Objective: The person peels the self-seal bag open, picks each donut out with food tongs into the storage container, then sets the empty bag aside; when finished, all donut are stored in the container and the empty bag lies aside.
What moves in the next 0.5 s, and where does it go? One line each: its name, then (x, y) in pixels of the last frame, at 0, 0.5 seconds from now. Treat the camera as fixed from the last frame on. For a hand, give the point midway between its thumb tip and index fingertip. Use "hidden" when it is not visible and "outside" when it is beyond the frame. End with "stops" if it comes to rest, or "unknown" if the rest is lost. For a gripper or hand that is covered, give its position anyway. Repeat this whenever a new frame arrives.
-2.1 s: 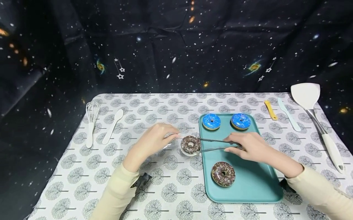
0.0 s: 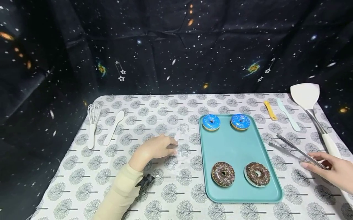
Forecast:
metal food tongs: (299, 153) (289, 140)
right hand: (301, 156) (288, 142)

